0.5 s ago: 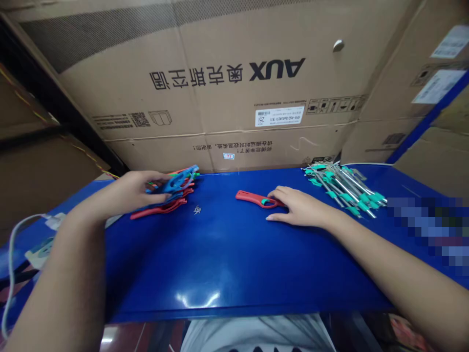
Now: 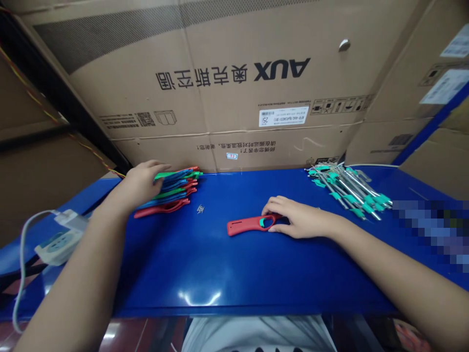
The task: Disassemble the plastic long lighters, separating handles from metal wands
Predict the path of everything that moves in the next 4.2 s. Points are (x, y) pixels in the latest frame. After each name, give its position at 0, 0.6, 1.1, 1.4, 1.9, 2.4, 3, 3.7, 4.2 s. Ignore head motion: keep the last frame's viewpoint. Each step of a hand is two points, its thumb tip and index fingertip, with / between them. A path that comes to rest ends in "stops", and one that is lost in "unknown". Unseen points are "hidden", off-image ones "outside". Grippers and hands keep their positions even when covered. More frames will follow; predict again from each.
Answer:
red plastic lighter handle: (251, 225) (254, 225) (256, 227) (257, 227) (256, 224) (247, 211) (249, 223) (244, 214) (247, 218)
metal lighter wand with green fittings: (267, 222) (279, 220) (280, 221) (281, 222) (279, 223) (268, 211) (270, 209) (268, 215) (277, 203)
left hand: (167, 174)/(172, 167) (250, 231)/(256, 220) (251, 233)/(255, 223) (251, 233)/(254, 225) (253, 231)/(255, 223) (242, 206)/(245, 203) (243, 219)/(249, 219) (259, 217)/(256, 216) (253, 230)/(247, 208)
right hand: (268, 231)/(264, 220) (263, 235)/(267, 222) (265, 236)/(270, 223) (265, 236)/(270, 225) (265, 238)/(270, 221) (264, 212)/(269, 216) (268, 208)/(272, 213) (262, 218)/(265, 221) (265, 203)/(262, 202)

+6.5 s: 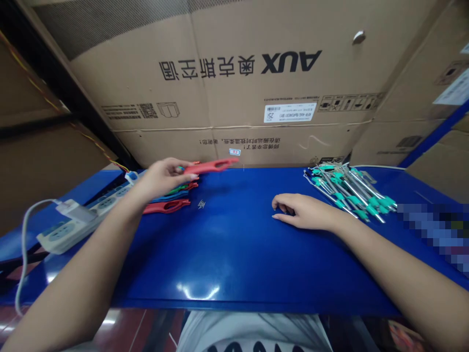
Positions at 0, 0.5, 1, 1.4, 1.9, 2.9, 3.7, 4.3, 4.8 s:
red plastic lighter handle: (212, 183) (184, 160) stops
blue plastic lighter handle: (169, 185) (169, 185) (166, 176) (170, 162) (253, 223) (250, 212) (262, 227) (258, 218) (251, 217)
metal lighter wand with green fittings: hidden hidden hidden hidden hidden hidden hidden (334, 181) (301, 184)
right hand: (275, 217)/(276, 214) (275, 215)/(276, 213) (274, 215)/(276, 213) (274, 215)/(277, 214) (270, 226)/(271, 218) (271, 217)/(272, 216) (307, 185)/(307, 187) (320, 190)/(323, 191) (293, 182)/(293, 185)

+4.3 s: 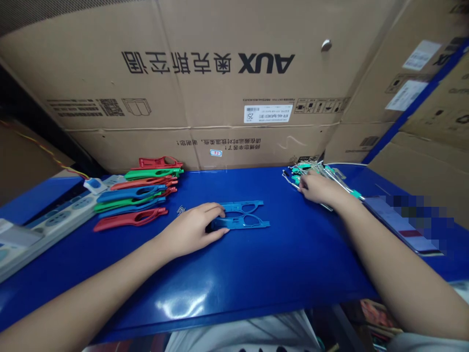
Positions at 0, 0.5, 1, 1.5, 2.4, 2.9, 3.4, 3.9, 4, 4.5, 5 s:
metal lighter wand with green fittings: (311, 179) (282, 184) (265, 206) (266, 211) (263, 219) stops
left hand: (227, 230)/(226, 222) (222, 221)/(223, 196) (227, 219)/(232, 199) (232, 233)/(242, 224) (228, 221)/(234, 217) (229, 220)/(235, 218) stops
right hand: (300, 188)/(302, 189) (274, 182)/(275, 185) (258, 205)/(262, 211) (259, 216)/(261, 215) (262, 222)/(260, 222) (265, 227)/(267, 227) (265, 226)/(269, 228) (256, 224)/(267, 224) (253, 226)/(267, 223) (258, 230)/(253, 219) (264, 226)/(268, 225)

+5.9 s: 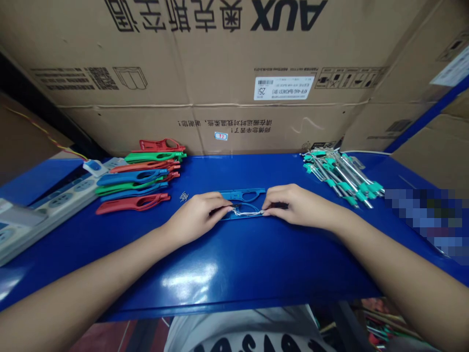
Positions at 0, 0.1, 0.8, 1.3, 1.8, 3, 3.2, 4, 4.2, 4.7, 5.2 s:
left hand: (232, 210)/(236, 208) (232, 211)/(236, 209) (232, 211)/(236, 213) (233, 211)/(236, 212) (233, 212)/(235, 212) (233, 213)/(237, 212) (232, 213)/(237, 212) (233, 212)/(236, 212) (233, 212)/(237, 212) (233, 213)/(238, 212) (235, 217)/(244, 215)
right hand: (264, 214)/(265, 215) (264, 214)/(265, 215) (264, 213)/(268, 220) (272, 211)/(263, 213) (272, 213)/(273, 217) stops

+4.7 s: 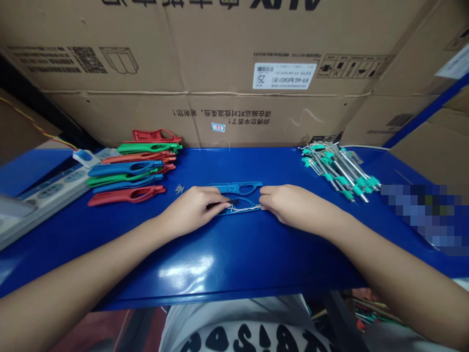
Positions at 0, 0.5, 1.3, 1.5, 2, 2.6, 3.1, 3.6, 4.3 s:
blue plastic lighter handle: (234, 206) (235, 210) (234, 215) (233, 216) (231, 216) (230, 219) (229, 221) (232, 219) (238, 218)
left hand: (229, 206)/(234, 205) (231, 210)/(240, 208) (233, 205)/(234, 205) (234, 204)/(236, 205) (231, 204)/(232, 208) (229, 216)/(234, 219) (228, 230)/(228, 219) (228, 227)/(227, 219) (233, 227)/(238, 213)
right hand: (269, 205)/(271, 213) (257, 213)/(273, 211) (253, 220)/(250, 216) (248, 222)/(251, 217) (252, 213)/(253, 218) (254, 225)/(255, 224) (249, 220)/(238, 207) (241, 214)/(242, 211) (259, 209)/(251, 212)

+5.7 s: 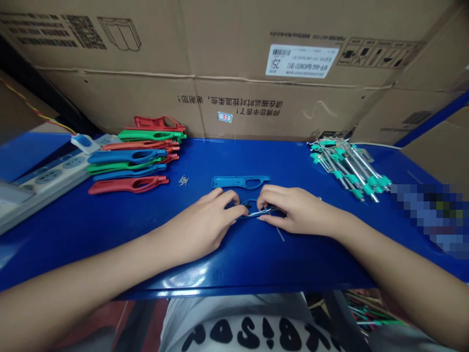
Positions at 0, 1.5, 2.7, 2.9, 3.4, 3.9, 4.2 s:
blue plastic lighter handle: (242, 210) (244, 209) (243, 208) (244, 207) (246, 204) stops
metal lighter wand with green fittings: (272, 209) (270, 207) (270, 206) (270, 206) (276, 203) (282, 201) (281, 202)
left hand: (230, 217)/(248, 218) (230, 217)/(246, 215) (229, 216)/(245, 214) (231, 216)/(250, 212) (230, 213)/(247, 208) (231, 211)/(253, 202) (231, 210)/(250, 201)
right hand: (262, 217)/(260, 212) (261, 213)/(258, 212) (262, 212)/(257, 212) (261, 213)/(258, 214) (278, 174)/(274, 170) (313, 161)/(314, 154) (306, 160)/(304, 159)

